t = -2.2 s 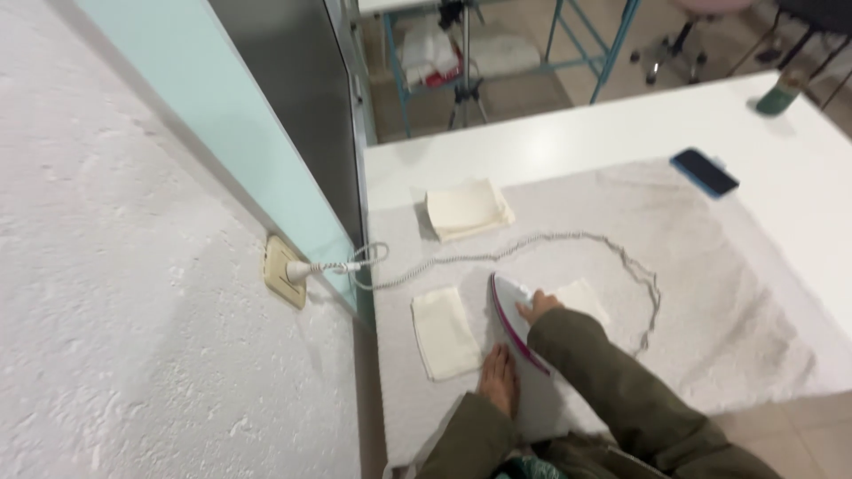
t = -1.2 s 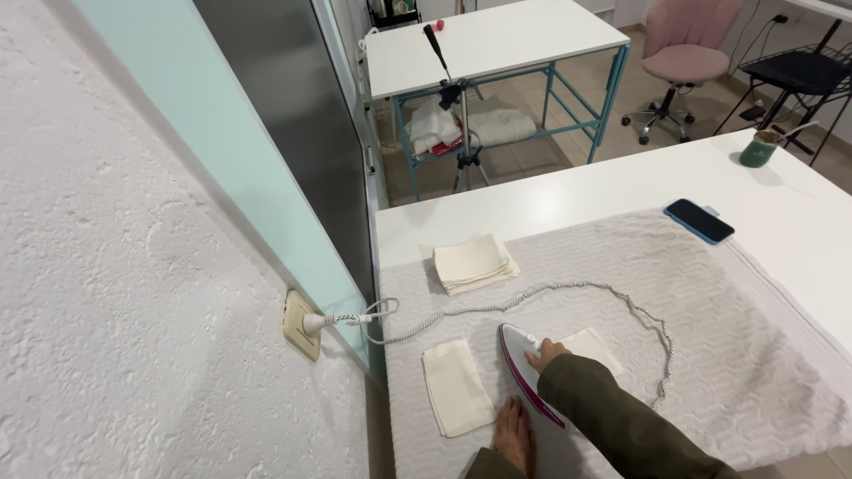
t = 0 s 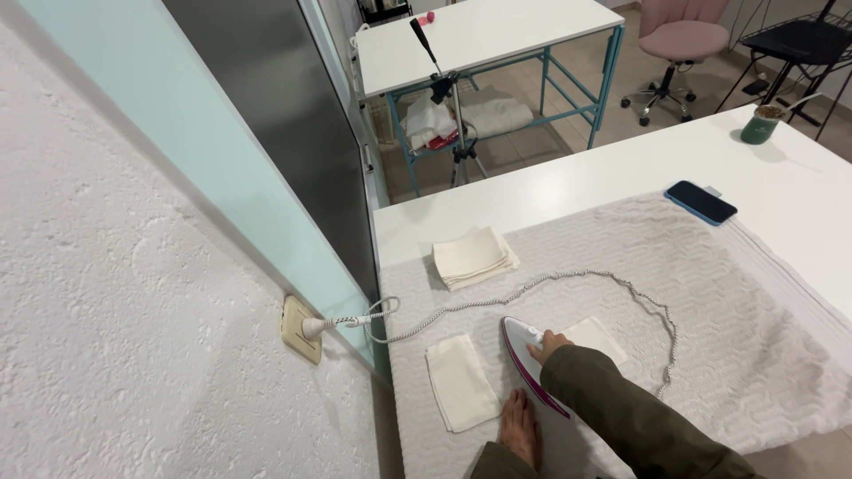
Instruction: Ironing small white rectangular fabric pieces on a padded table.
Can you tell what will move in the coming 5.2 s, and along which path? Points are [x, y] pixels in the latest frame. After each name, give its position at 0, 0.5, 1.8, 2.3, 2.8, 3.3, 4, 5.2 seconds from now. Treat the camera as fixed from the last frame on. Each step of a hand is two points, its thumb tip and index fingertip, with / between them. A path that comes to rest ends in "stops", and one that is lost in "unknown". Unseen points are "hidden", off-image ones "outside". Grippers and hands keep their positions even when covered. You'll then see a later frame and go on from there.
white and magenta corded iron: [528, 358] [529, 358] [528, 363] [540, 375] [546, 376] [551, 372] [560, 366] [582, 359]
left hand: [535, 421]/[528, 396] [537, 422]/[528, 396] [534, 424]/[526, 400] [526, 434]/[520, 406] [528, 416]/[519, 384] [540, 409]/[520, 377] [541, 396]/[522, 365] [544, 392]/[522, 363]
right hand: [526, 346]/[546, 343] [527, 346]/[547, 344] [525, 350]/[544, 349] [540, 366]/[563, 360] [548, 374]/[572, 374] [552, 373]/[575, 370] [559, 364]/[584, 363] [578, 353]/[605, 354]

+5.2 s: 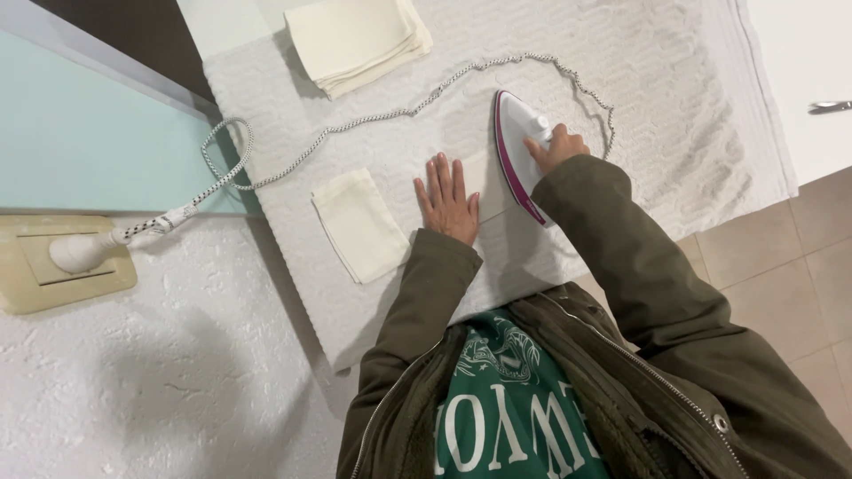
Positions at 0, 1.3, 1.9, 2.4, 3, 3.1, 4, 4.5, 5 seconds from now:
white and magenta corded iron: [528, 152] [582, 130] [598, 126] [581, 130] [469, 190] [461, 187] [450, 181] [467, 199] [461, 181]
white rectangular fabric piece: [487, 182] [511, 179] [512, 160] [496, 185] stops
left hand: [477, 194]/[455, 160] [468, 192]/[447, 166] [455, 187]/[458, 179] [448, 246]/[448, 228] [450, 252]/[442, 235] [450, 255]/[441, 238] [438, 243]/[430, 218] stops
right hand: [525, 142]/[555, 141] [580, 118]/[621, 94] [526, 139]/[519, 136] [594, 119]/[613, 98] [463, 187]/[489, 181] [461, 185]/[487, 183] [449, 180]/[478, 178] [463, 193]/[491, 187] [462, 181]/[490, 183]

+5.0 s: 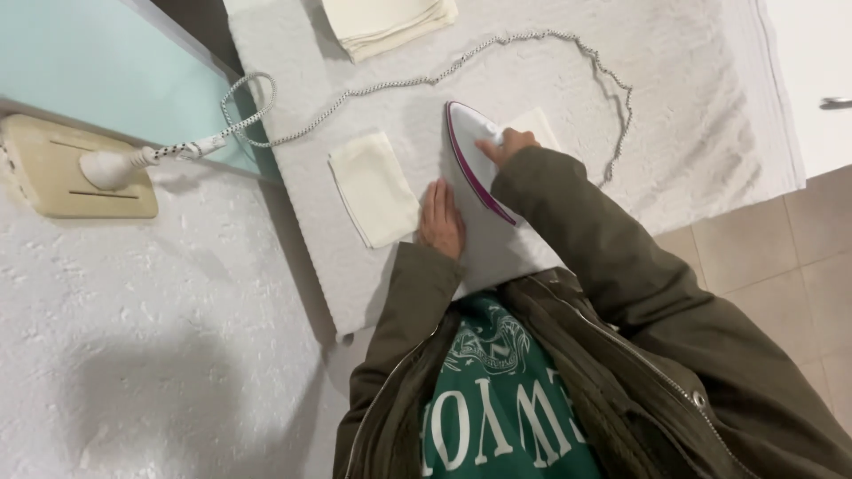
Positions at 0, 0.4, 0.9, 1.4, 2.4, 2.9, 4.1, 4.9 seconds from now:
white and magenta corded iron: [478, 154] [491, 159] [496, 149] [514, 138] [576, 117] [605, 120] stops
left hand: [454, 210]/[448, 185] [455, 213]/[448, 186] [478, 199]/[472, 171] [478, 196]/[472, 168] [469, 192]/[456, 157] [454, 167]/[455, 160] [430, 155]/[426, 154] [467, 163]/[458, 157]
right hand: [479, 154]/[506, 158] [492, 147]/[518, 150] [496, 142]/[522, 148] [511, 122]/[537, 127] [574, 102]/[608, 96] [510, 157]/[509, 149] [513, 144]/[511, 109] [510, 175]/[505, 137]

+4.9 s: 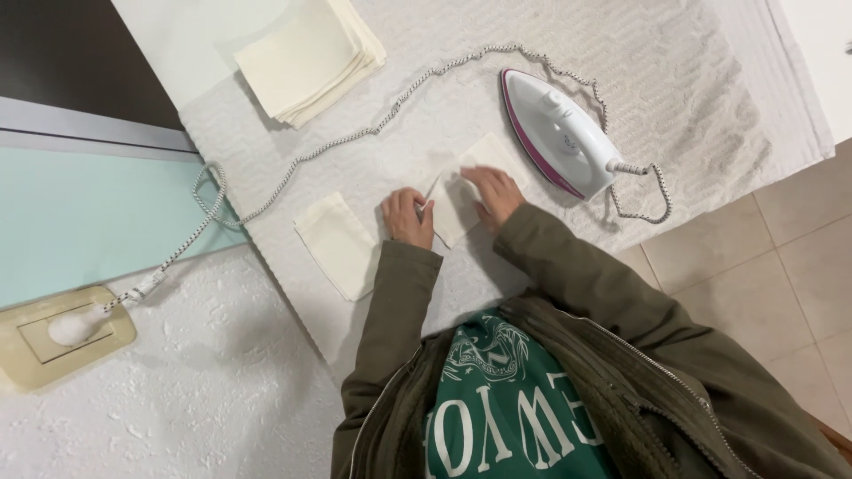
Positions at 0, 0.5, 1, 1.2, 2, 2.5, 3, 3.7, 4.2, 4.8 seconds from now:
white and magenta corded iron: [556, 134] [556, 134] [556, 134] [556, 134] [556, 134] [556, 134] [556, 134] [556, 134] [556, 134] [545, 147]
white rectangular fabric piece: [463, 192] [407, 196] [366, 152] [331, 82] [304, 64] stops
white rectangular fabric piece: [338, 245] [338, 245] [338, 245] [338, 245] [328, 226] [347, 254] [321, 244] [422, 214] [431, 201] [446, 224]
left hand: [432, 203]/[420, 201] [399, 207]/[370, 183] [354, 150]/[354, 132] [303, 86]/[299, 68] [343, 202]/[334, 187] [345, 208]/[338, 191] [343, 227]/[297, 200] [409, 217]/[392, 209] [428, 215]/[407, 200] [434, 220]/[426, 203]
right hand: [479, 204]/[463, 172] [428, 199]/[428, 176] [407, 116]/[385, 116] [356, 65]/[359, 48] [385, 149]/[379, 118] [359, 212]/[347, 186] [365, 222]/[360, 202] [464, 166]/[467, 137] [477, 154]/[480, 122] [543, 136]/[568, 127]

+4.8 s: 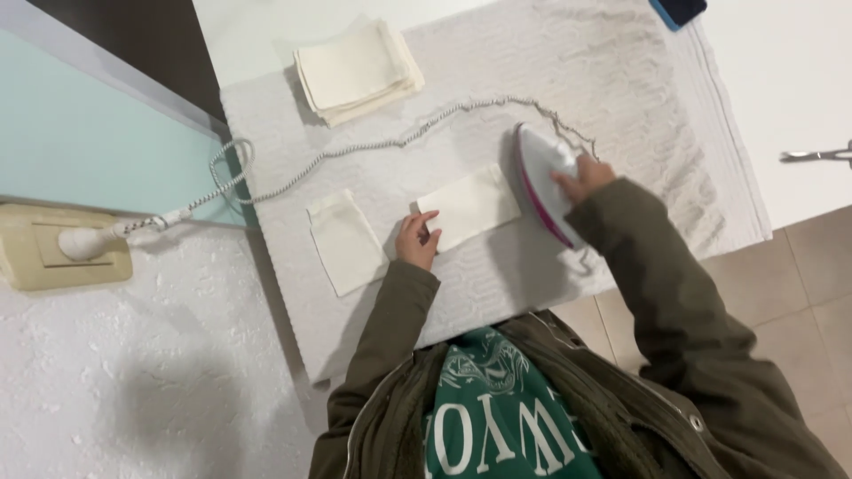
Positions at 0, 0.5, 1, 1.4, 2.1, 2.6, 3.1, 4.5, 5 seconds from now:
white and magenta corded iron: [552, 184] [470, 211] [442, 201] [443, 212] [439, 205] [444, 215] [446, 203] [456, 211] [461, 207]
left hand: [439, 231]/[435, 213] [438, 237]/[420, 202] [425, 263]/[422, 246] [429, 282]/[430, 280] [437, 282]/[432, 284] [439, 279]/[433, 282] [442, 282]/[437, 283] [440, 287]/[439, 287] [438, 280]/[436, 277]
right hand: [552, 175]/[573, 172] [470, 207]/[493, 198] [442, 207]/[466, 198] [440, 206]/[463, 201] [435, 196]/[461, 191] [444, 204]/[470, 196] [442, 190]/[469, 186] [454, 200]/[480, 195] [461, 197]/[488, 191]

